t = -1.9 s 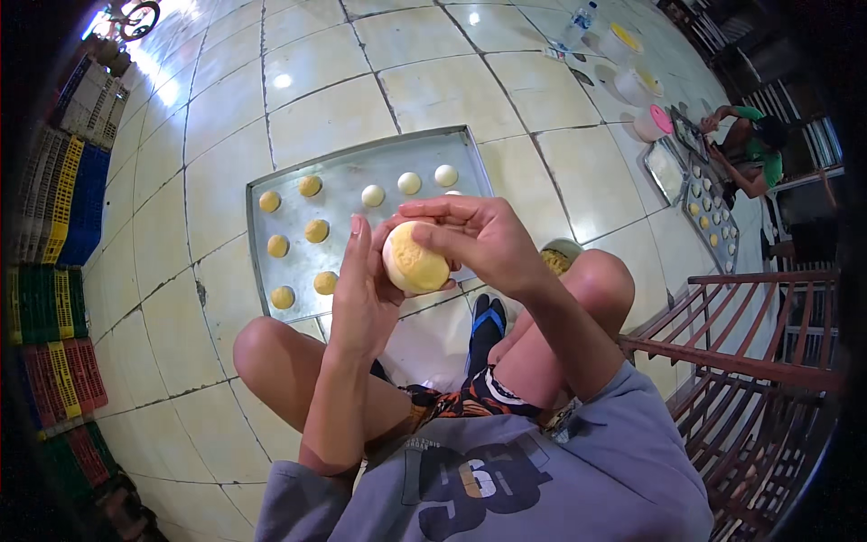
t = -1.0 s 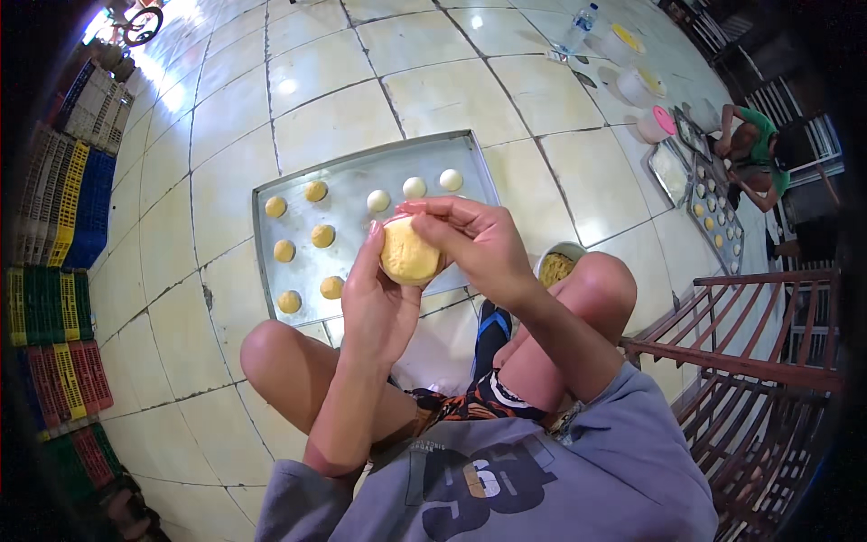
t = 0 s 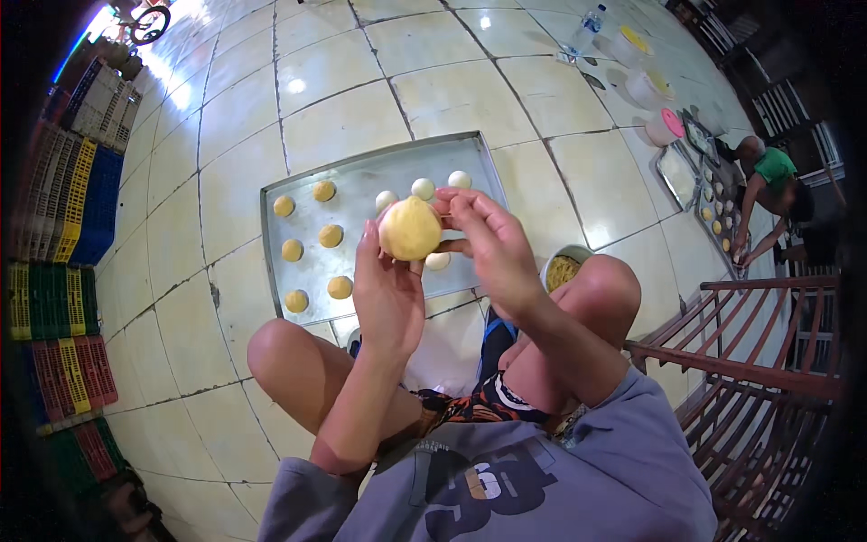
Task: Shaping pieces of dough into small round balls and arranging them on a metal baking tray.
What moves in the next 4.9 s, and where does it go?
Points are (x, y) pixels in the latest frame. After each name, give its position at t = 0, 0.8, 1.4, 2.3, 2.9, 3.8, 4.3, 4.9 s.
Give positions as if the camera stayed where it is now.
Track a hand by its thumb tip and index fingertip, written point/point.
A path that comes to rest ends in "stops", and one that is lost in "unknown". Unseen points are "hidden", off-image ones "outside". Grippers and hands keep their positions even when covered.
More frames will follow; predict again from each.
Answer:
yellow-coated dough ball: (409, 229) (415, 246) (431, 253) (429, 242) (417, 241) (448, 260) (427, 255) (332, 238)
left hand: (367, 224)/(400, 206) (382, 226)/(401, 213) (390, 218)/(419, 217) (390, 218)/(424, 209) (379, 225)/(418, 200) (406, 221)/(457, 201) (390, 218)/(435, 193) (309, 211)/(341, 178)
right hand: (450, 208)/(428, 203) (428, 225)/(424, 206) (443, 217)/(436, 195) (443, 217)/(438, 196) (455, 203)/(445, 179) (489, 178)/(469, 166) (480, 185)/(466, 171) (644, 130)/(619, 126)

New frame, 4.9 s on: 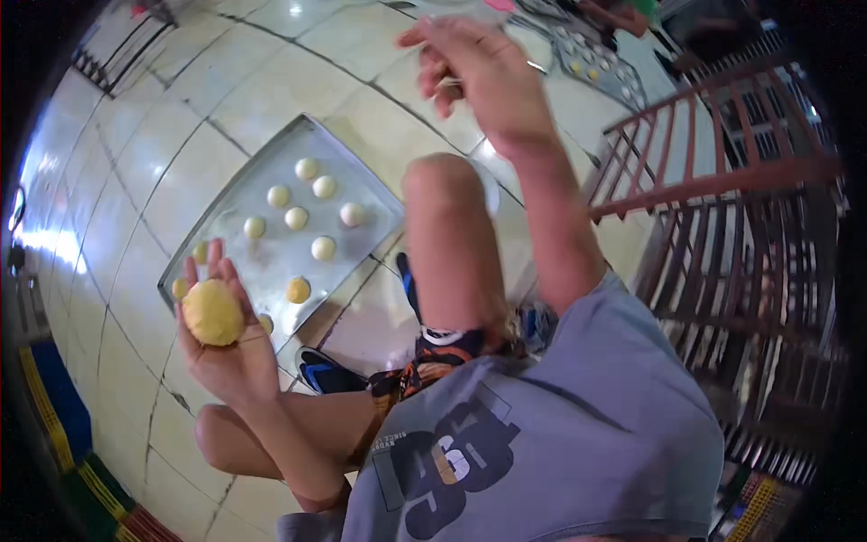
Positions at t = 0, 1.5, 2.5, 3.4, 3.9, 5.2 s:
yellow-coated dough ball: (213, 313) (253, 311) (273, 285) (304, 293) (311, 293) (280, 266)
left hand: (180, 305)/(192, 256) (212, 302)/(239, 272) (242, 264)/(271, 238) (254, 263)/(289, 250) (247, 264)/(283, 256) (185, 383)/(195, 351)
right hand: (426, 36)/(402, 48) (455, 215)/(460, 211) (473, 194)/(472, 188) (316, 290)/(270, 255) (317, 292)/(286, 271) (359, 245)/(341, 232)

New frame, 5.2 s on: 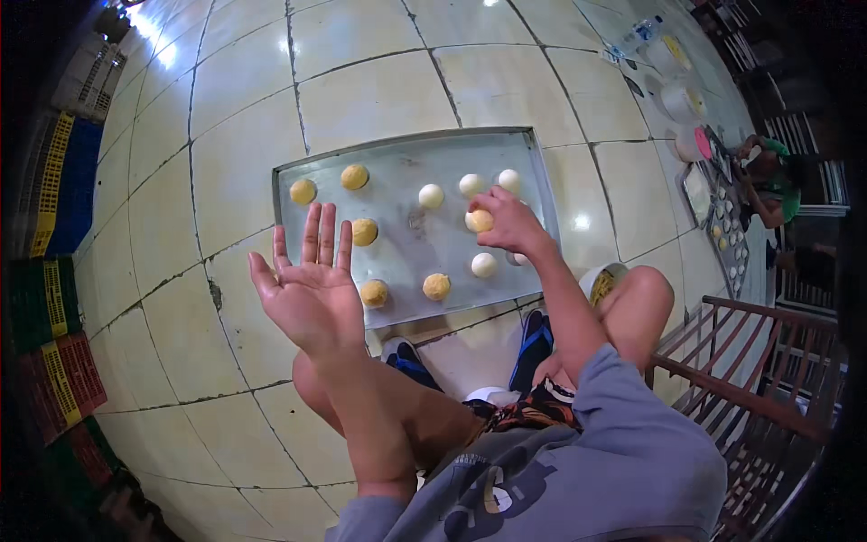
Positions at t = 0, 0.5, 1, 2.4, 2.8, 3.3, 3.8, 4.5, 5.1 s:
yellow-coated dough ball: (480, 220) (429, 226) (448, 213) stops
left hand: (254, 251)/(280, 224) (254, 297)/(281, 256) (259, 271)/(287, 234) (316, 205)/(331, 198) (337, 184)/(347, 188) (365, 172)/(378, 174) (371, 172)/(383, 176) (376, 176)/(388, 180) (379, 174)/(390, 179)
right hand: (485, 237)/(476, 214) (438, 243)/(427, 226) (461, 284)/(456, 257) (669, 257)/(674, 251) (553, 266)/(550, 268) (549, 264)/(546, 264) (558, 265)/(556, 262) (571, 261)/(569, 255) (591, 255)/(590, 246)

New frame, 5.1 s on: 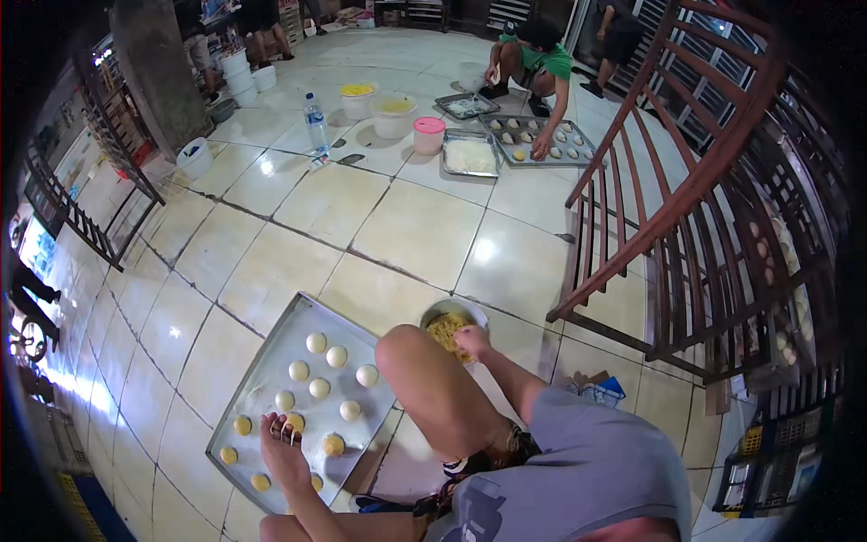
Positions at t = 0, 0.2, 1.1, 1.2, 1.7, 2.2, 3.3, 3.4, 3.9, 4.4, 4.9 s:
pale round dough ball: (284, 400) (284, 400) (284, 400) (284, 400) (284, 400) (284, 400) (284, 400) (284, 400) (281, 401) (330, 444) (270, 426)
small piece of yellow dough: hidden hidden (374, 355) (366, 370) (365, 399) (374, 420) (418, 403) (427, 419) (449, 421) (393, 399) (295, 363)
left hand: (260, 420)/(272, 415) (258, 421)/(269, 415) (303, 344)/(335, 298) (294, 359)/(315, 313) (295, 399)/(291, 356) (301, 416)/(294, 377) (312, 410)/(326, 403) (317, 401)/(309, 408) (319, 405)/(308, 401) (320, 431)/(338, 422) (271, 392)/(284, 372)
right hand: (450, 309)/(445, 303) (450, 306)/(444, 299) (393, 360)/(366, 341) (398, 387)/(367, 371) (408, 421)/(367, 404) (421, 440)/(382, 425) (419, 400)/(408, 401) (428, 415)/(418, 415) (448, 421)/(440, 416) (394, 408)/(384, 398) (304, 371)/(287, 356)

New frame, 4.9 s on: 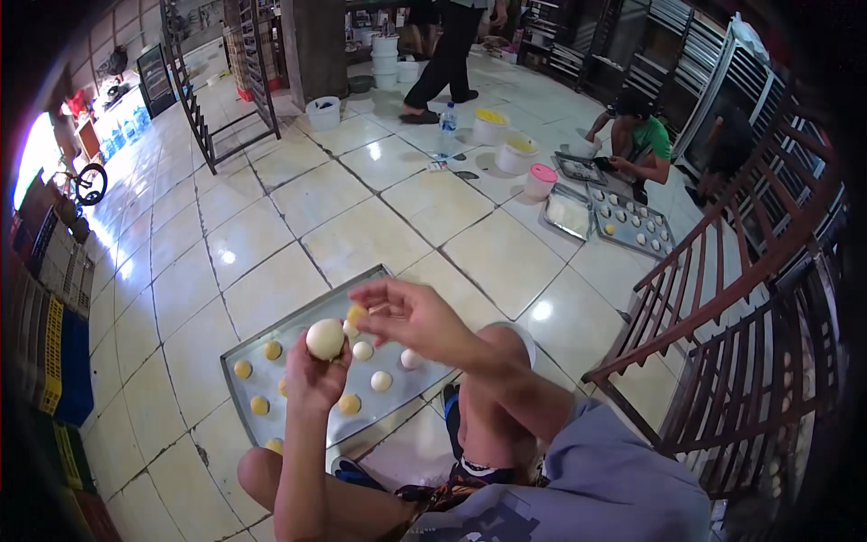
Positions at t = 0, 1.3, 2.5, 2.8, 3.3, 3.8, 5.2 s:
pale round dough ball: (325, 339) (396, 287) (319, 335) (320, 346) (324, 354) (307, 345) (304, 332)
left hand: (311, 338)/(331, 327) (309, 333)/(324, 323) (398, 358)/(372, 321) (411, 379)/(394, 332) (416, 390)/(390, 335) (396, 379)/(362, 334) (314, 326)/(338, 314)
right hand: (362, 323)/(352, 306) (336, 329)/(329, 315) (359, 309)/(344, 304) (372, 359)/(345, 342) (365, 350)/(345, 335) (348, 328)/(335, 318) (351, 316)/(337, 302)

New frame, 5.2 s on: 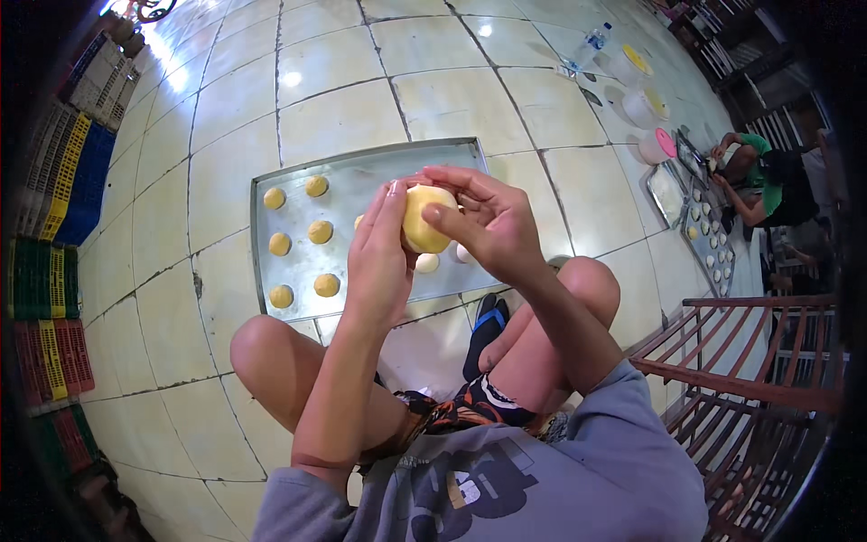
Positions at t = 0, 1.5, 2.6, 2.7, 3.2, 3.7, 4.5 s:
pale round dough ball: (428, 218) (409, 198) (408, 219) (412, 225) (395, 211) (427, 214) (432, 208)
left hand: (393, 187)/(425, 183) (360, 191)/(393, 174) (380, 185)/(414, 184) (387, 192)/(418, 194) (360, 198)/(395, 191) (393, 190)/(421, 187) (395, 190)/(425, 185)
right hand: (444, 194)/(431, 170) (439, 187)/(427, 169) (411, 201)/(410, 178) (411, 194)/(410, 172) (412, 192)/(410, 178) (456, 174)/(444, 167) (443, 183)/(442, 165)

